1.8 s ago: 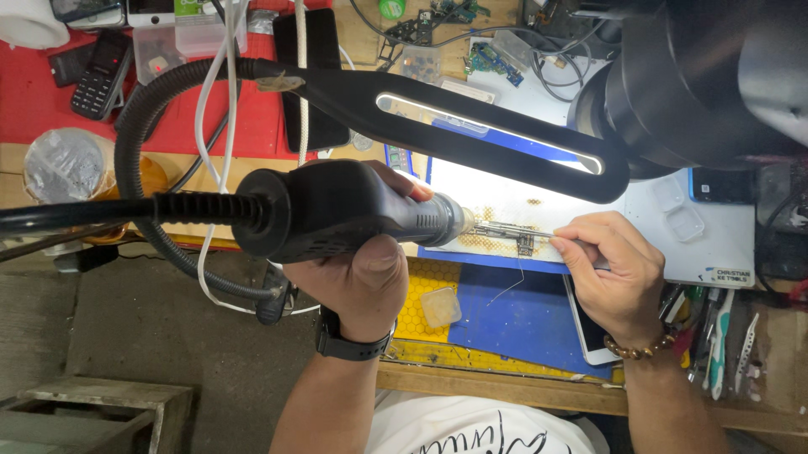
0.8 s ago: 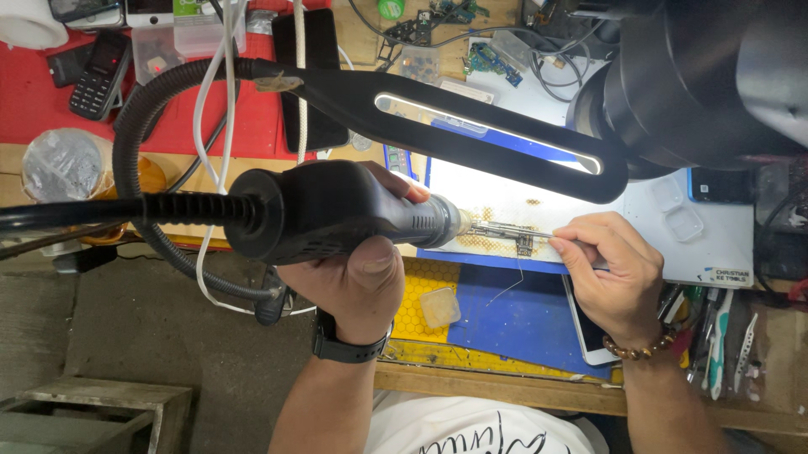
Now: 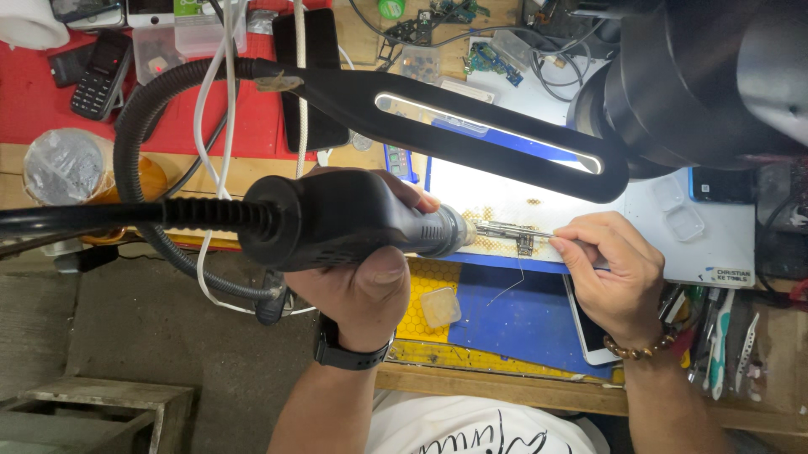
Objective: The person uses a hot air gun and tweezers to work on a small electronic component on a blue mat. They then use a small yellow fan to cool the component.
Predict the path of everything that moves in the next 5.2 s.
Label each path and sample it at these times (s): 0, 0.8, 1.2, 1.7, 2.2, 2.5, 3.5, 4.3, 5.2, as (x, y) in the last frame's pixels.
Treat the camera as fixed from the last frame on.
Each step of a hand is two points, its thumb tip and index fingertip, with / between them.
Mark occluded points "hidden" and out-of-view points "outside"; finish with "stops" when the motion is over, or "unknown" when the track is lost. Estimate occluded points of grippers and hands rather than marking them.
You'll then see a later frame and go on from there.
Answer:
black hot air gun: (353, 219) (340, 217) (347, 219) (355, 219) (351, 208) (354, 204) (335, 206) (349, 219) (331, 213)
left hand: (396, 277)/(358, 181) (383, 271)/(348, 183) (386, 275)/(350, 181) (393, 272)/(355, 180) (394, 264)/(355, 174) (395, 261)/(363, 174) (378, 258)/(351, 174) (381, 279)/(356, 185) (364, 268)/(342, 177)

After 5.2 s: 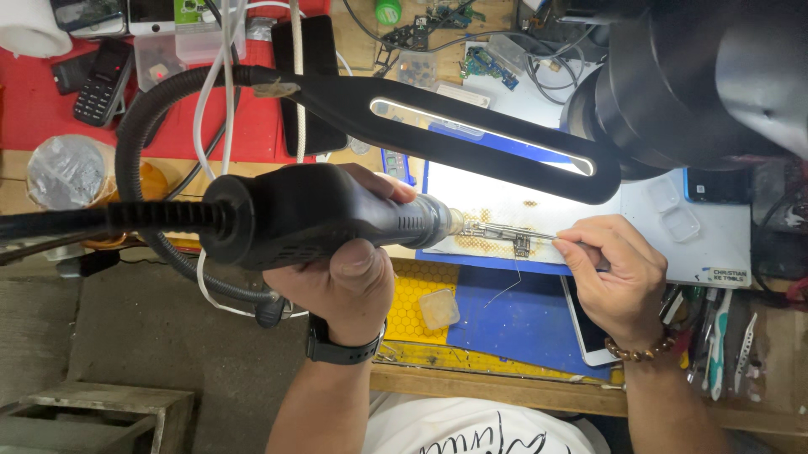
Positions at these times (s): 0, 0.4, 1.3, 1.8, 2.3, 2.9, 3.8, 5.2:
black hot air gun: (326, 213) (179, 242) outside hidden hidden hidden hidden hidden
metal tweezers: (542, 236) (543, 235) (556, 237) (557, 234) (562, 237) (562, 236) (547, 223) (553, 230)
left hand: (358, 266)/(338, 178) (133, 319)/(227, 184) outside outside (302, 16)/outside (382, 163)/(360, 127) (427, 316)/(425, 296) (430, 316)/(426, 309)
right hand: (559, 238)/(565, 236) (561, 237)/(566, 234) (573, 237)/(579, 235) (577, 238)/(581, 234) (579, 242)/(583, 238) (577, 235)/(583, 234) (564, 226)/(571, 224) (568, 233)/(572, 232)

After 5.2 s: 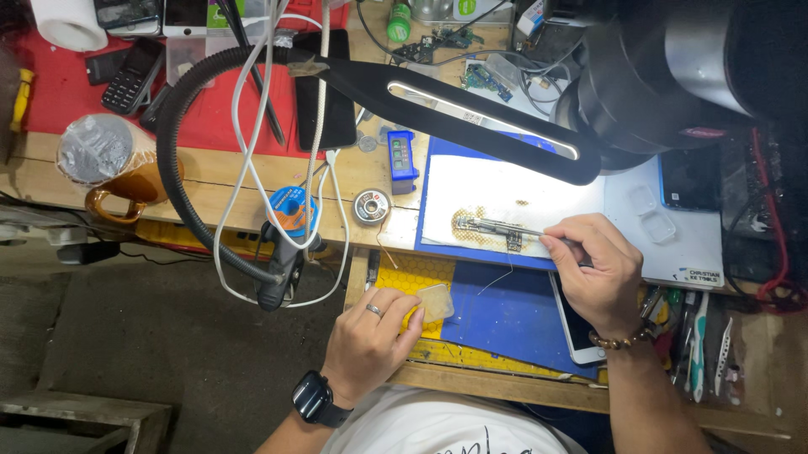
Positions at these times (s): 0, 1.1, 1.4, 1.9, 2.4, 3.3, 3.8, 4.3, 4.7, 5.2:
left hand: (418, 313)/(414, 305) (436, 312)/(427, 296) (477, 312)/(459, 283) (481, 286)/(470, 286) (482, 289)/(471, 289) (475, 286)/(466, 288) (475, 286)/(466, 288) (477, 286)/(465, 287) stops

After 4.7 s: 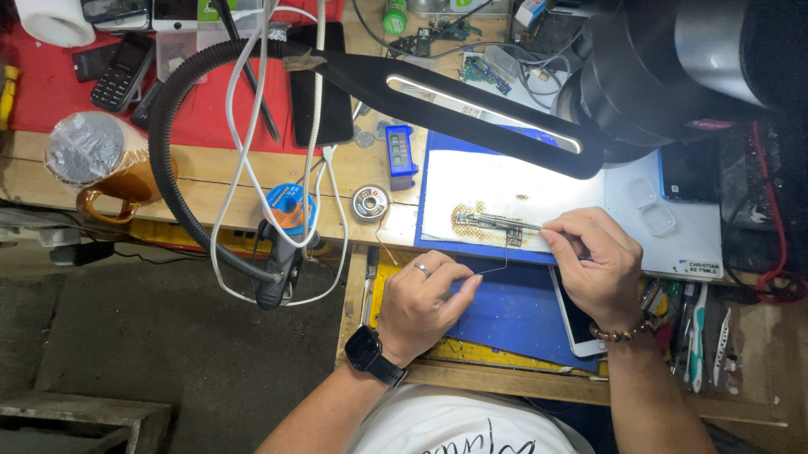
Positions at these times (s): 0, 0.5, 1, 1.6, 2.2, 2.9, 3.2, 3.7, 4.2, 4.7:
metal tweezers: (533, 227) (533, 223) (534, 223) (532, 224) (560, 208) (586, 212) stops
left hand: (476, 280)/(465, 280) (476, 275)/(465, 274) (473, 274)/(464, 268) (472, 275)/(464, 271) (472, 275)/(464, 272) (473, 275)/(465, 271) (472, 274)/(465, 270) (473, 275)/(465, 271) (473, 275)/(465, 271) (435, 227)/(414, 202)
right hand: (545, 229)/(549, 227) (545, 230)/(550, 227) (544, 231)/(549, 227) (544, 230)/(550, 228) (575, 220)/(582, 214) (540, 249)/(549, 222) (520, 254)/(527, 217) (518, 254)/(527, 223) (519, 253)/(529, 223) (558, 246)/(572, 227)

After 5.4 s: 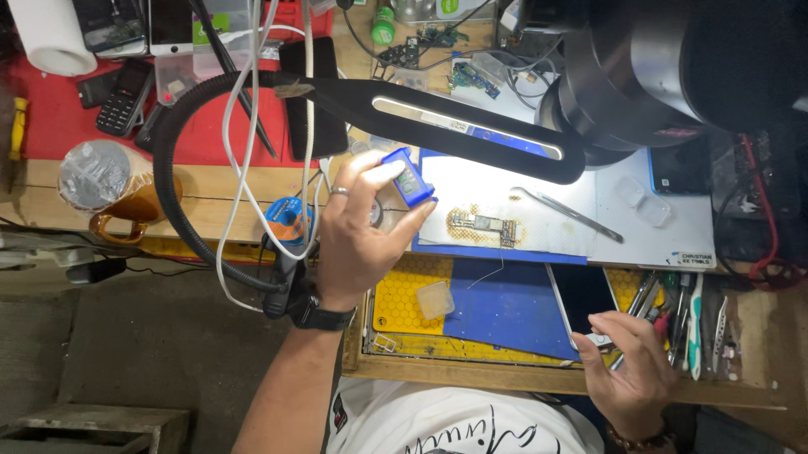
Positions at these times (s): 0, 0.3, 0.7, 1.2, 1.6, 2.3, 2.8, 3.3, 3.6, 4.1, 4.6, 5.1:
small yellow and blue fan: (408, 178) (419, 213) (423, 233) (394, 245) (402, 248) (439, 230) (449, 219) (438, 217) (442, 221) (450, 209) (446, 208) (454, 209)
left hand: (430, 207)/(397, 167) (440, 239)/(405, 203) (423, 253)/(402, 207) (347, 217)/(404, 212) (364, 226)/(413, 214) (450, 233)/(434, 200) (472, 219)/(448, 181) (454, 222)/(434, 183) (462, 227)/(440, 187) (464, 220)/(439, 181) (460, 212)/(444, 179) (461, 213)/(462, 179)
right hand: (574, 337)/(598, 321) (566, 335)/(588, 315) (565, 336)/(587, 316) (561, 332)/(583, 312) (552, 337)/(575, 316) (551, 327)/(573, 308) (550, 328)/(569, 310) (550, 328)/(568, 311) (552, 329)/(570, 312) (554, 328)/(571, 312) (553, 328)/(571, 315) (541, 276)/(558, 245)

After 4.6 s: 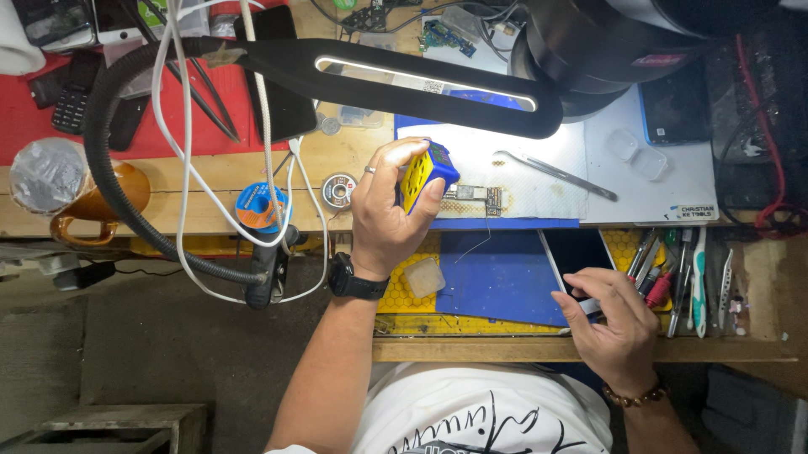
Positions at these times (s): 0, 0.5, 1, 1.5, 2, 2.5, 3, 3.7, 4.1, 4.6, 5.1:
small yellow and blue fan: (427, 177) (434, 176) (437, 179) (510, 177) (502, 181) (526, 190) (519, 203) (517, 190) (507, 186) (496, 186) (475, 196)
left hand: (441, 179)/(423, 146) (440, 180)/(441, 145) (453, 201)/(409, 139) (416, 172)/(419, 157) (412, 177)/(406, 169) (455, 250)/(432, 234) (458, 263)/(447, 264) (458, 268)/(445, 261) (460, 270)/(443, 262) (460, 270)/(442, 260) (448, 255)/(438, 249)
right hand: (554, 295)/(571, 280) (533, 239)/(547, 205) (457, 209)/(448, 158) (521, 211)/(534, 168) (508, 221)/(515, 155) (530, 228)/(530, 163) (533, 242)/(527, 176) (517, 228)/(524, 164) (504, 221)/(517, 159) (495, 219)/(508, 159) (477, 229)/(487, 168)

